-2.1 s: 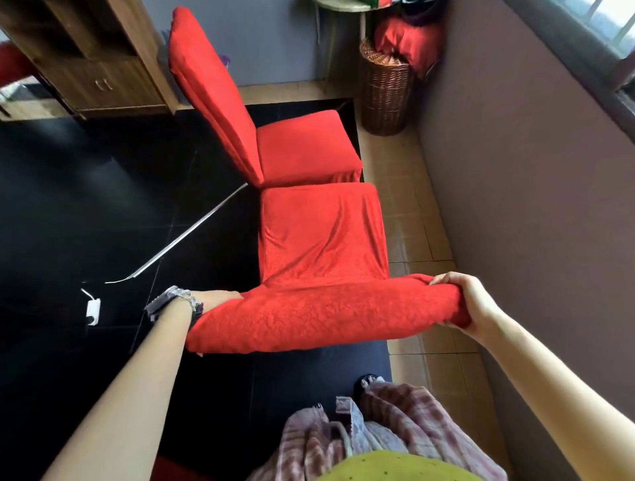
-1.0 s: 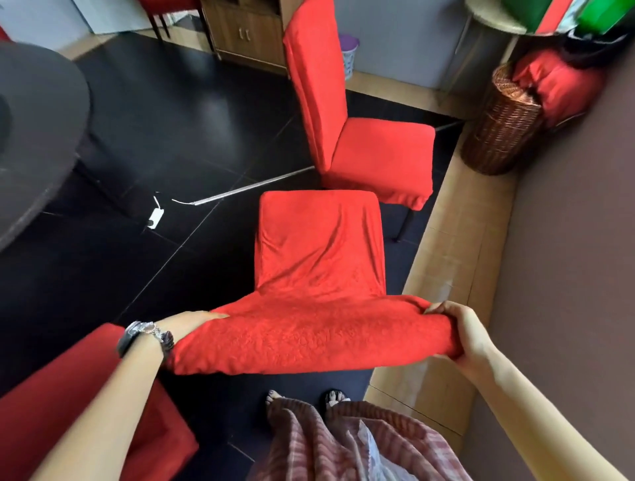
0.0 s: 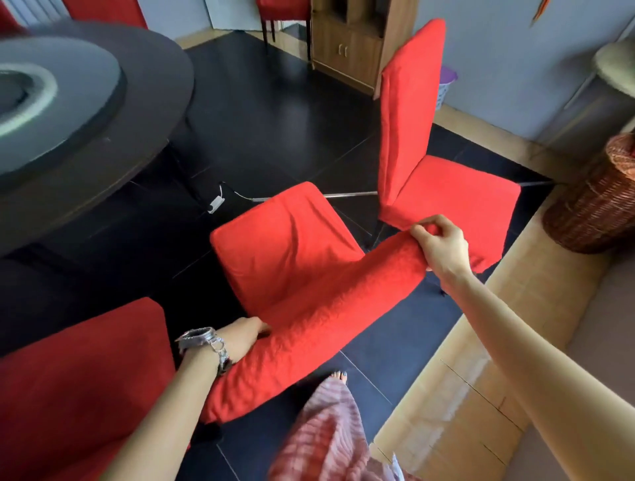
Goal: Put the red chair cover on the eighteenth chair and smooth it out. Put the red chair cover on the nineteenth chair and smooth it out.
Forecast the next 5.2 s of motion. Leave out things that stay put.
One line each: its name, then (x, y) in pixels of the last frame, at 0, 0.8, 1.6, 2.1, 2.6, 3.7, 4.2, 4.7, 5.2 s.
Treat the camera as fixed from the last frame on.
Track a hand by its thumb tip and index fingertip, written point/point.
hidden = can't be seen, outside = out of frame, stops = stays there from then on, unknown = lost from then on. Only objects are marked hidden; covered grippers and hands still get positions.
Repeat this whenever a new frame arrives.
red covered dining chair: (303, 293) (294, 247) (318, 220) (305, 223) (304, 221) (327, 105) stops
left hand: (268, 335)/(274, 352) (324, 279)/(291, 254) (345, 231)/(317, 224) (315, 236)/(288, 230) (323, 232)/(298, 241) (368, 99)/(358, 107) (371, 72)/(363, 79) (424, 58)/(398, 47) (421, 63)/(406, 58)
right hand: (410, 227)/(411, 227) (348, 158)/(360, 155) (369, 189)/(361, 158) (348, 195)/(341, 162) (363, 160)/(353, 154) (418, 126)/(425, 138) (414, 124)/(417, 133) (440, 55)/(430, 23) (424, 63)/(405, 46)

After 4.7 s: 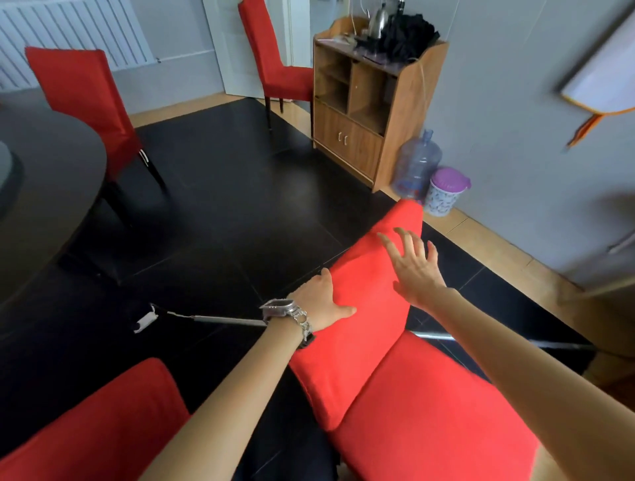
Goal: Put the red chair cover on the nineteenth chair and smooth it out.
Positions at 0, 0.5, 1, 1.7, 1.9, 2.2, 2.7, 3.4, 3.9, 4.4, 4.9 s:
red covered dining chair: (387, 362) (379, 353) (373, 355) (331, 340) (315, 338) (307, 338) (308, 348) (316, 332) (302, 333) (280, 352) (281, 345)
left hand: (356, 306)/(323, 262) (363, 288)/(343, 268) (351, 286)/(341, 271) (281, 309)/(263, 292) (265, 310)/(243, 298) (255, 310)/(230, 299) (239, 302)/(232, 298) (231, 263)/(246, 265) (204, 278)/(237, 274) (136, 329)/(171, 315) (133, 365)/(168, 342)
right hand: (399, 275)/(384, 226) (378, 270)/(353, 232) (377, 260)/(371, 227) (283, 266)/(260, 234) (261, 266)/(234, 241) (249, 264)/(214, 240) (279, 311)/(267, 280) (251, 359)/(261, 300) (239, 373)/(238, 311) (183, 421)/(175, 355) (214, 429)/(189, 366)

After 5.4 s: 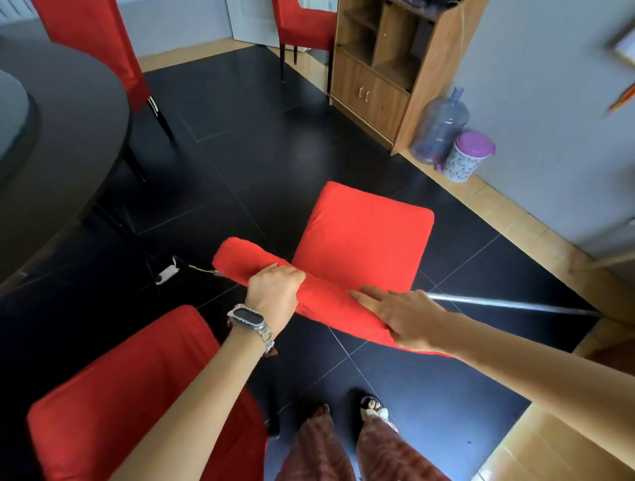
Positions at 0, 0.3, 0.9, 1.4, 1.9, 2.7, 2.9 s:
red covered dining chair: (342, 278) (357, 260) (374, 227) (380, 227) (386, 208) (393, 158) (407, 162)
left hand: (282, 321)/(297, 301) (311, 285)/(314, 261) (329, 197)/(309, 214) (273, 200)/(266, 205) (268, 197)/(278, 194) (307, 143)/(316, 151) (318, 165)/(333, 167)
right hand: (383, 322)/(345, 283) (411, 292)/(372, 256) (398, 245)/(405, 223) (444, 216)/(458, 235) (447, 189)/(467, 207) (474, 125)/(486, 130) (476, 138)/(490, 144)

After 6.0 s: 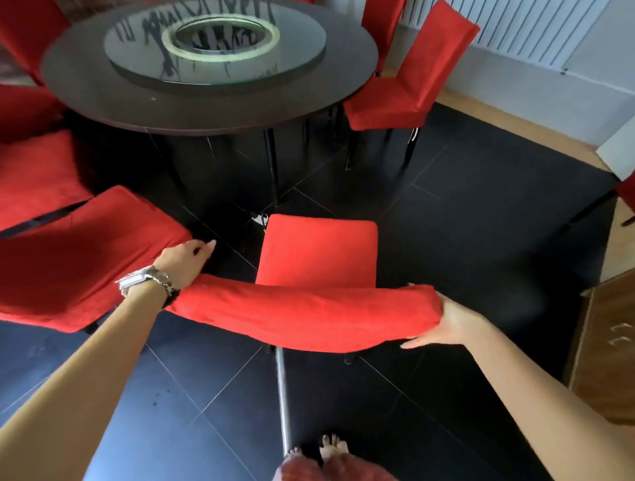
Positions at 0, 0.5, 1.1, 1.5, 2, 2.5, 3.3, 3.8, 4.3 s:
red covered dining chair: (316, 293) (315, 288) (324, 274) (354, 256) (361, 256) (345, 251) (340, 234) (343, 243) (343, 243)
left hand: (216, 245)/(204, 246) (257, 317)/(271, 257) (292, 270)/(281, 249) (375, 255)/(357, 237) (398, 263)/(373, 235) (358, 251)/(329, 226) (357, 220)/(327, 206) (422, 180)/(400, 175) (549, 97)/(542, 101)
right hand: (399, 300)/(411, 291) (333, 333)/(323, 274) (361, 280)/(376, 250) (437, 252)/(445, 216) (465, 245)/(441, 219) (419, 239)/(429, 215) (410, 207)/(403, 186) (446, 171)/(433, 170) (606, 131)/(594, 130)

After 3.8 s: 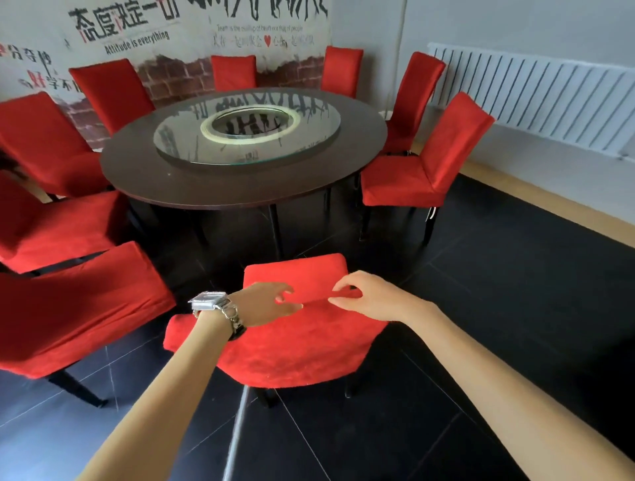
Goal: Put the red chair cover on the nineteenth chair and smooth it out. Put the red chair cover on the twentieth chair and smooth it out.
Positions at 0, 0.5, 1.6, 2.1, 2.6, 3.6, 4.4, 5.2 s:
left hand: (303, 304)/(296, 290) (456, 228)/(456, 230) outside outside outside outside outside outside
right hand: (329, 298)/(331, 290) (542, 275)/(530, 270) outside outside outside outside outside outside

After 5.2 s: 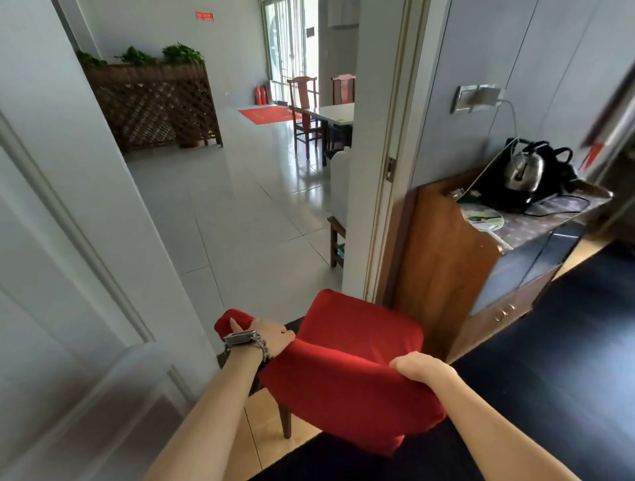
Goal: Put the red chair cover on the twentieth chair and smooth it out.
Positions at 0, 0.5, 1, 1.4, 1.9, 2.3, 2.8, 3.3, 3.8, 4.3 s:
red covered dining chair: (342, 367) (349, 369) (348, 385) (366, 402) (386, 419) (401, 439) (428, 453) (437, 469) (442, 437) (429, 406)
left hand: (292, 328)/(284, 340) (250, 328)/(247, 339) (235, 351)/(234, 361) (242, 372)/(238, 375) (282, 374)/(279, 368) (315, 377)/(312, 375) (365, 365)/(363, 362) (403, 354)/(394, 346) (414, 377)/(377, 311) (397, 323)/(381, 268)
right hand: (391, 361)/(400, 363) (414, 382)/(422, 391) (421, 448)/(431, 457) outside outside outside outside outside outside (368, 407)/(405, 411)

